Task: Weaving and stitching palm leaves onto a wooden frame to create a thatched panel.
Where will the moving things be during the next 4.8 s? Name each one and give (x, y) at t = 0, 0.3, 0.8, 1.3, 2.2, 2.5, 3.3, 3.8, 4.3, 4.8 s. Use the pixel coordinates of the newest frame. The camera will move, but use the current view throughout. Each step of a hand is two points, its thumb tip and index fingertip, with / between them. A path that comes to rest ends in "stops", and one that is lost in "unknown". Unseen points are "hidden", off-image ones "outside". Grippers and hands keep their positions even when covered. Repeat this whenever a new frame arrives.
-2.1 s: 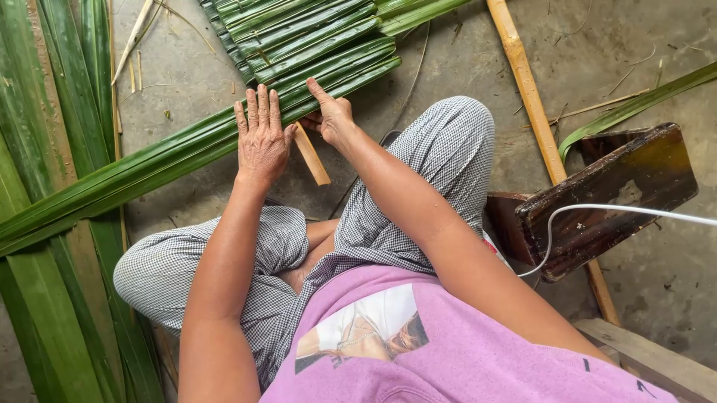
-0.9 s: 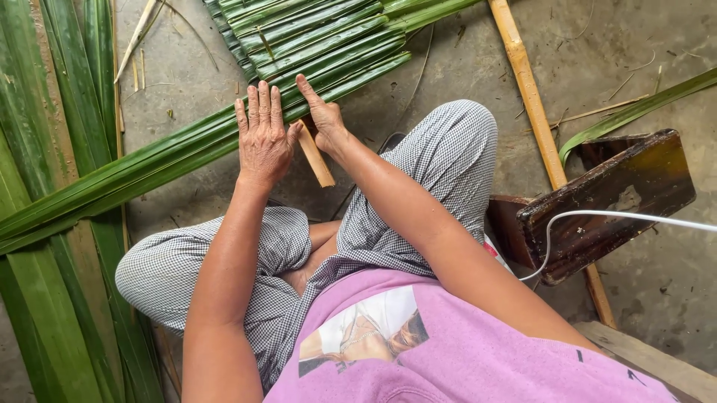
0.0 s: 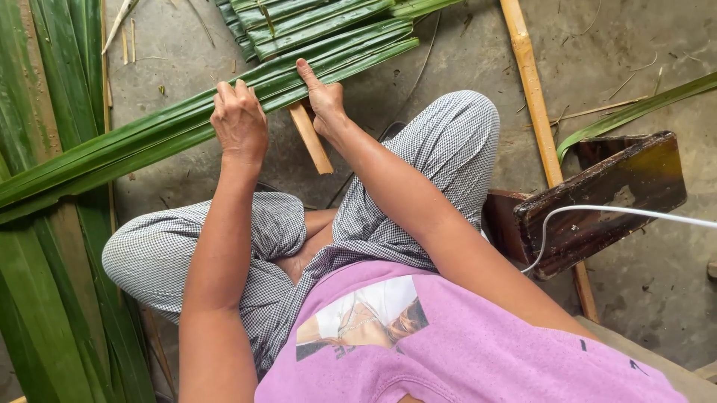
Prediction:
long green palm leaf bunch: (274, 88) (274, 87) (277, 85) (289, 89) (305, 74) (308, 61) (320, 64) (328, 73) (327, 69) (327, 60)
thatched leaf panel on a bamboo slat: (309, 19) (309, 19) (309, 19) (309, 19) (309, 19) (309, 19) (309, 19) (295, 14) (298, 7) (299, 8)
left hand: (245, 92)/(245, 97) (244, 95)/(245, 100) (265, 73)/(253, 100) (289, 64)/(272, 96) (289, 57)/(289, 63) (283, 49)/(284, 56) (266, 70)/(271, 72) (255, 81)/(273, 67) (265, 100)/(279, 92) (264, 97)/(278, 92)
right hand: (300, 65)/(299, 74) (300, 66)/(298, 75) (298, 64)/(295, 77) (303, 68)/(300, 79) (322, 67)/(282, 118) (344, 53)/(323, 53) (356, 28)/(352, 49) (374, 47)/(371, 53) (376, 46)/(369, 56) (375, 34)/(366, 44)

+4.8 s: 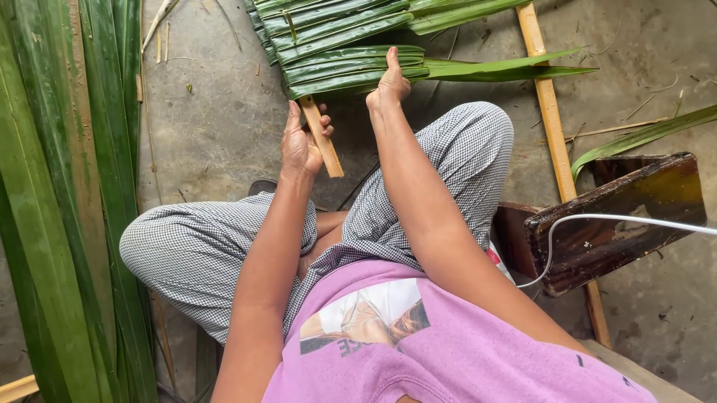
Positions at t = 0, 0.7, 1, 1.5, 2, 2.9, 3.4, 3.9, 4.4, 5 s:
long green palm leaf bunch: (351, 71) (351, 67) (349, 72) (348, 71) (347, 65) (347, 61) (349, 56) (348, 54) (346, 51) (346, 47)
thatched leaf panel on a bamboo slat: (332, 21) (330, 23) (330, 23) (329, 21) (327, 20) (328, 21) (329, 19) (331, 17) (325, 10) (321, 7)
left hand: (290, 103)/(303, 98) (287, 99)/(303, 98) (286, 99)/(303, 99) (285, 98)/(302, 99) (284, 98)/(301, 100) (264, 85)/(283, 77) (284, 62)/(290, 82) (283, 55)/(291, 70) (284, 57)/(291, 70) (283, 57)/(293, 57)
right hand: (398, 47)/(389, 56) (397, 42)/(391, 54) (396, 52)/(389, 64) (392, 49)/(386, 62) (394, 36)/(382, 50) (385, 33)/(380, 47) (382, 29)/(383, 55) (335, 46)/(332, 56) (325, 51)/(323, 50) (324, 47)/(319, 43)

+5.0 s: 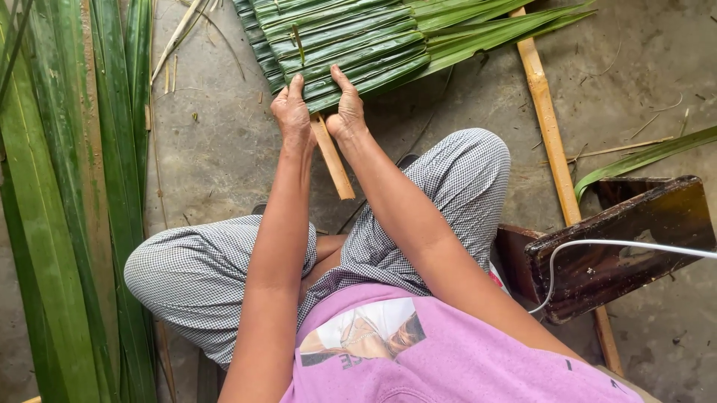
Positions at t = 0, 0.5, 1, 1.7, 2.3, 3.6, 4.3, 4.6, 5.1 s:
short thin stitching strip: (299, 45) (299, 45) (299, 45) (290, 43) (300, 61) (307, 69) (311, 70) (307, 63) (304, 61)
left hand: (296, 79)/(306, 79) (300, 78)/(303, 95) (294, 79)/(304, 92) (270, 25)/(268, 6) (295, 64)/(303, 62) (298, 67)/(308, 62) (301, 63)/(302, 67) (265, 72)/(270, 64) (304, 90)/(307, 85)
right hand: (335, 70)/(330, 65) (337, 68)/(330, 66) (323, 76)/(326, 80) (323, 76)/(322, 74) stops

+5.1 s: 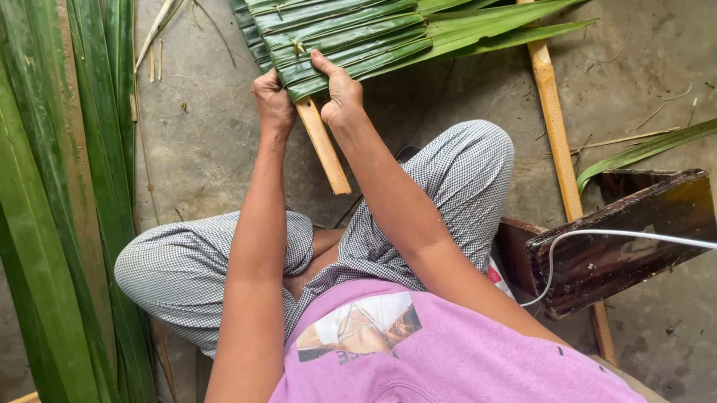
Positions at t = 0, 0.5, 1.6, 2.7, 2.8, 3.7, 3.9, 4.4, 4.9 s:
short thin stitching strip: (298, 48) (300, 39) (297, 44) (296, 41) (297, 45) (294, 60) (294, 71) (300, 93) (303, 97)
left hand: (299, 79)/(301, 74) (282, 98)/(287, 85) (309, 87)/(308, 80) (305, 87)/(306, 80) (302, 87)/(297, 70) (291, 64)/(292, 65) (284, 73)/(288, 74) (287, 95)/(294, 94) (290, 96)/(297, 96)
right hand: (317, 55)/(318, 59) (322, 48)/(322, 52) (318, 53)/(319, 60) (316, 52)/(319, 61) (316, 55)/(318, 62) (314, 61)/(310, 64) (312, 66)/(310, 72) (310, 67)/(315, 84) (310, 61)/(316, 78)

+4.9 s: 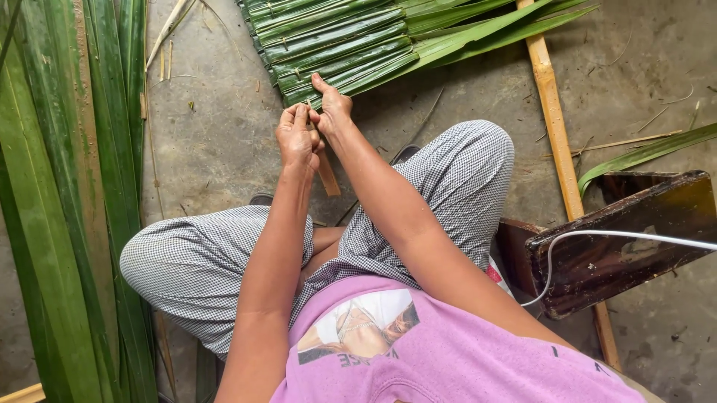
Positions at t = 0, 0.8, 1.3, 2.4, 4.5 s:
long green palm leaf bunch: (352, 69) (364, 87) stops
thatched leaf panel on a bamboo slat: (332, 36) (345, 68) stops
long thin palm rib strip: (429, 114) (429, 114) (423, 121) (404, 144) (383, 218)
left hand: (296, 105)/(303, 105) (300, 145)/(314, 157) (295, 137)/(309, 145) (379, 185)/(382, 185) (153, 209)/(147, 179)
right hand: (316, 70)/(321, 87) (341, 105)/(339, 114) (421, 105)/(438, 95) (428, 106)/(420, 112) (307, 315)/(326, 317)

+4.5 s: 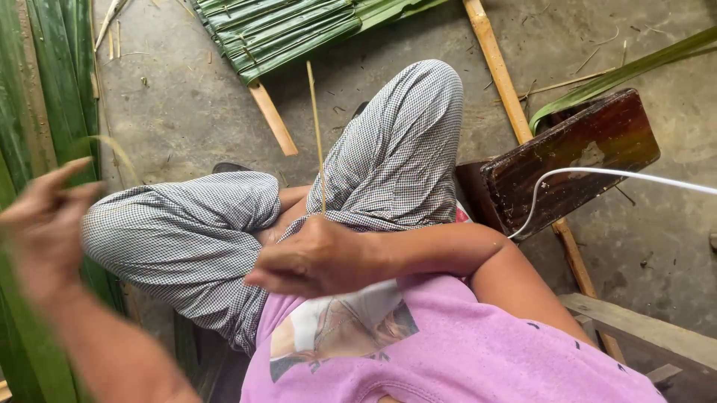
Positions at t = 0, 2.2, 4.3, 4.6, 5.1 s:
long thin palm rib strip: (320, 162) (140, 22) (296, 7) (301, 19) (283, 75)
left hand: (95, 195)/(82, 163) outside outside (64, 93)/(54, 68) (106, 12)/outside
right hand: (254, 272)/(276, 273) (302, 6)/outside outside (315, 13)/(311, 10) (334, 25)/outside

